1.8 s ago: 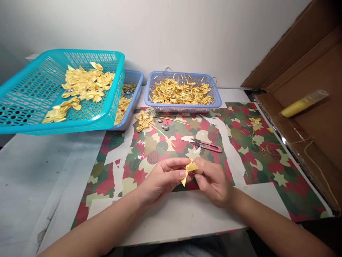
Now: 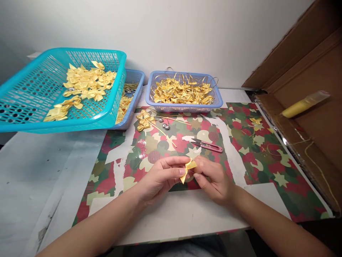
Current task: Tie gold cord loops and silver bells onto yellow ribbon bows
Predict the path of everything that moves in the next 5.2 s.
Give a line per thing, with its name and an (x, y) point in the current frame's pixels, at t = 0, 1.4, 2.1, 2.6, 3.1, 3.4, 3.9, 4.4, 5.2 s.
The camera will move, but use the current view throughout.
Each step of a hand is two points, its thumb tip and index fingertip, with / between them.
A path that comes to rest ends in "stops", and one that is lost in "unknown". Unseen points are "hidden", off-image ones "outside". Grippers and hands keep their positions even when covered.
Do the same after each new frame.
left hand: (189, 171)/(192, 162) (189, 173)/(192, 164) (190, 172)/(192, 162) (190, 175)/(191, 164) (189, 174)/(190, 163) (189, 174)/(190, 163) (188, 168)/(185, 153) (190, 167)/(181, 158) (187, 167)/(191, 164)
right hand: (197, 174)/(193, 184) (198, 174)/(196, 184) (198, 173)/(197, 184) (197, 174)/(195, 185) (195, 174)/(193, 185) (196, 173)/(190, 184) (192, 171)/(189, 171) (200, 161)/(196, 156) (197, 162)/(196, 167)

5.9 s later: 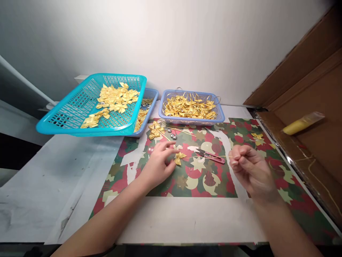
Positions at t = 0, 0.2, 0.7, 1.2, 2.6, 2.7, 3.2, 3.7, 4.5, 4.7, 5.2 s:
yellow ribbon bow: (180, 158) (178, 155) (178, 155) (178, 155) (178, 155) (178, 155) (178, 155) (188, 158) (194, 164) (195, 172) (198, 170)
small silver bell: (175, 138) (175, 138) (183, 148) (194, 162) (194, 171) (192, 170) (187, 164) (205, 169) hidden hidden hidden
needle with thin yellow thread: (211, 156) (205, 166) (193, 167) (195, 168) (191, 166) (191, 166) (194, 168) (210, 171) hidden hidden hidden
left hand: (171, 159)/(179, 154) (167, 146)/(172, 137) (175, 143)/(176, 144) (193, 164)/(193, 163) (188, 166)/(189, 169) (185, 165)/(188, 168) (184, 166)/(182, 159) (183, 158)/(177, 158) (190, 167)/(187, 168) (189, 170)/(189, 173) (188, 169)/(189, 173)
right hand: (239, 157)/(241, 155) (227, 164)/(229, 163) (200, 166)/(198, 170) (196, 170)/(192, 174) (196, 168)/(191, 167) (199, 168)/(194, 164) (203, 174)/(197, 175) (225, 171)/(219, 178) (198, 167)/(193, 169) (199, 167)/(194, 171) (202, 165)/(196, 169)

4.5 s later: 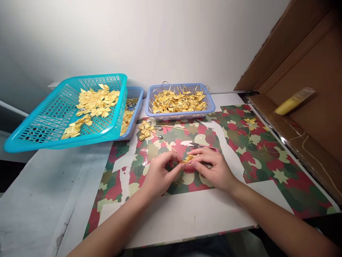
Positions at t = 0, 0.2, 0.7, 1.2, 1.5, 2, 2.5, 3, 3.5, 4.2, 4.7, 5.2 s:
yellow ribbon bow: (188, 160) (190, 167) (191, 165) (187, 162) (187, 160) (189, 163) (189, 164) stops
left hand: (184, 163)/(182, 165) (184, 166)/(184, 169) (181, 166)/(183, 170) (186, 162)/(185, 165) (184, 162)/(185, 164) (187, 167)/(185, 168) (185, 169)/(184, 171) (183, 170)/(184, 171) (184, 170)/(183, 172) (185, 171)/(186, 174) stops
right hand: (192, 161)/(187, 165) (192, 162)/(188, 167) (194, 160)/(189, 165) (196, 161)/(191, 168) (192, 168)/(199, 180) (193, 168)/(201, 180) (193, 171)/(201, 181) (193, 171)/(200, 182) (193, 172)/(199, 182) (193, 171)/(196, 182) (188, 174)/(189, 175) (190, 168)/(188, 166)

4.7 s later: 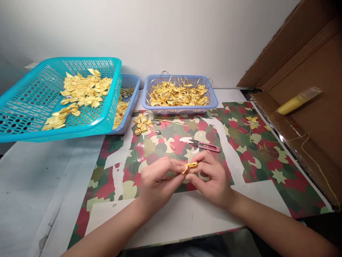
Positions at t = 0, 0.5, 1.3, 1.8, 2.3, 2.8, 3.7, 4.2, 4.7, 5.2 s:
yellow ribbon bow: (189, 166) (191, 165) (180, 150) (180, 157) (182, 158) (175, 148) (173, 151) (175, 155) (183, 170) (184, 181)
small silver bell: hidden hidden (182, 156) (180, 164) (181, 163) (172, 154) (171, 154) (173, 160) (181, 174) hidden
needle with thin yellow thread: hidden hidden (210, 151) (194, 132) (200, 131) hidden hidden (193, 133) (199, 141) (196, 146)
left hand: (183, 171)/(184, 175) (184, 170)/(186, 176) (180, 153)/(178, 155) (180, 160)/(183, 160) (182, 160)/(184, 151) (173, 152)/(174, 150) (171, 151)/(175, 152) (179, 163)/(177, 155) (179, 178)/(182, 175) (177, 187)/(189, 187)
right hand: (187, 173)/(189, 176) (190, 167)/(187, 165) (256, 102)/(245, 114) (215, 91)/(219, 94) (216, 95)/(221, 95) (176, 156)/(170, 154) (178, 154)/(174, 155) (207, 104)/(205, 105) (209, 95)/(215, 100) (193, 105)/(200, 110)

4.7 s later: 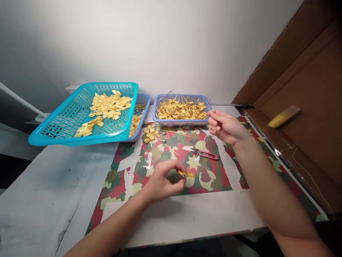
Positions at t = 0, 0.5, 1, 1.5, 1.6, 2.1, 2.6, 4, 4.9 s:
yellow ribbon bow: (185, 174) (187, 184) (190, 184) (193, 189) (193, 190) (194, 186) (190, 184) stops
needle with thin yellow thread: (199, 148) (197, 152) (195, 148) (188, 152) (187, 152) (186, 157) (185, 163) stops
gold cord piece: (169, 146) (169, 146) (169, 146) (169, 146) (169, 146) (169, 146) hidden hidden (189, 159)
left hand: (183, 180)/(185, 177) (181, 188)/(192, 188) (188, 185)/(192, 187) (190, 189)/(190, 188) (191, 189)/(189, 190) (198, 194)/(194, 184) (170, 157)/(169, 144) (167, 153)/(167, 156) (181, 162)/(180, 169)
right hand: (206, 112)/(211, 116) (194, 119)/(200, 123) (193, 122)/(198, 124) (182, 130)/(185, 132) (182, 129)/(185, 132) (181, 132)/(182, 134) (174, 144)/(175, 146) (183, 147)/(180, 150) (199, 153)/(195, 158)

